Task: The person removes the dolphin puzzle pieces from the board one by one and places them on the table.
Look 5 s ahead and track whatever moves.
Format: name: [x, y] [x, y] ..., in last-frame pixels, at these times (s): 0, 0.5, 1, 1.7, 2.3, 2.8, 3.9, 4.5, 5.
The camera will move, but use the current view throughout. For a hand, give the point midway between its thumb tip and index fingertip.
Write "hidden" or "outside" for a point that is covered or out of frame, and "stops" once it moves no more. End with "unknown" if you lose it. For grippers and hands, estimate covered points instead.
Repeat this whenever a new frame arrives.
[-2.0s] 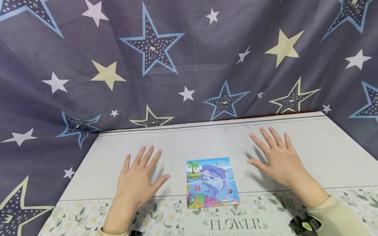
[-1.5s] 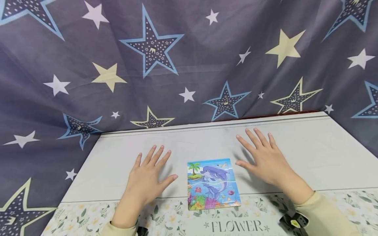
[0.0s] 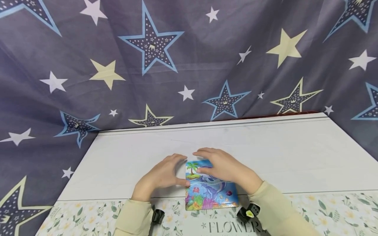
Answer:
palm tree puzzle piece: [193, 169] [193, 169] [193, 169] [194, 169] [193, 168] [196, 165] [221, 145] [231, 141] [234, 142]
right hand: [191, 162] [189, 166] [189, 170] [190, 170] [191, 165] [192, 160] [217, 140] [228, 136] [232, 137]

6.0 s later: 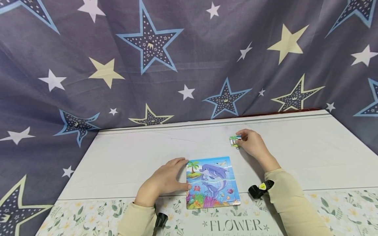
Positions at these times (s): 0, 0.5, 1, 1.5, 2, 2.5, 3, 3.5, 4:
right hand: [232, 137] [232, 136] [226, 135] [216, 140] [207, 149] [201, 159] [199, 168] stops

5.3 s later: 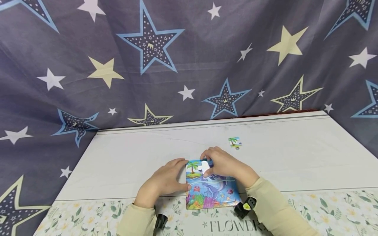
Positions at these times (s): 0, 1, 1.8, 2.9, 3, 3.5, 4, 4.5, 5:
dolphin head puzzle piece: [206, 167] [208, 166] [220, 156] [243, 141] [244, 140] [250, 139] stops
right hand: [198, 167] [202, 161] [214, 149] [236, 136] [238, 135] [244, 133] [248, 133] stops

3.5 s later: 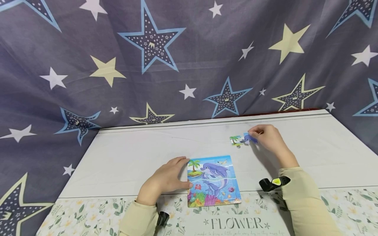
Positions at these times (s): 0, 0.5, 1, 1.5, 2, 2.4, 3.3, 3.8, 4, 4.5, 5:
right hand: [245, 132] [249, 132] [250, 135] [249, 135] [246, 133] [240, 130] [222, 145] [216, 161] [215, 164] stops

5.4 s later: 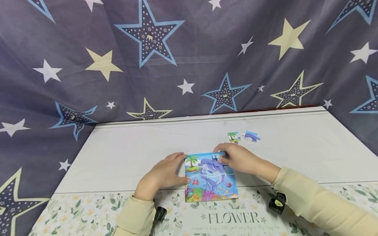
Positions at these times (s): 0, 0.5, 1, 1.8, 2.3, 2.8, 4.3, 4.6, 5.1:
sky and dolphin back puzzle piece: [220, 160] [220, 158] [228, 155] [248, 149] [258, 143] [264, 139] [266, 136] stops
right hand: [212, 157] [215, 153] [222, 149] [244, 143] [253, 138] [259, 133] [263, 131] [259, 131] [243, 138]

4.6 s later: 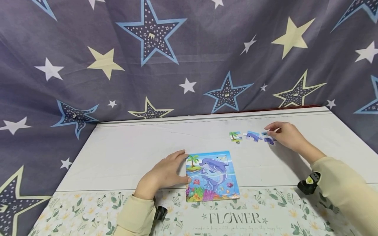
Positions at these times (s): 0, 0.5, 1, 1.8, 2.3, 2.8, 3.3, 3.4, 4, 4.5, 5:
blue water and shore puzzle piece: [194, 176] [194, 176] [194, 176] [194, 176] [194, 176] [194, 176] [194, 175] [194, 175] [196, 173] [196, 173] [202, 172]
right hand: [261, 131] [245, 138] [225, 152] [200, 170] [193, 172] [191, 172] [190, 174] [190, 174] [190, 172] [190, 170] [195, 167]

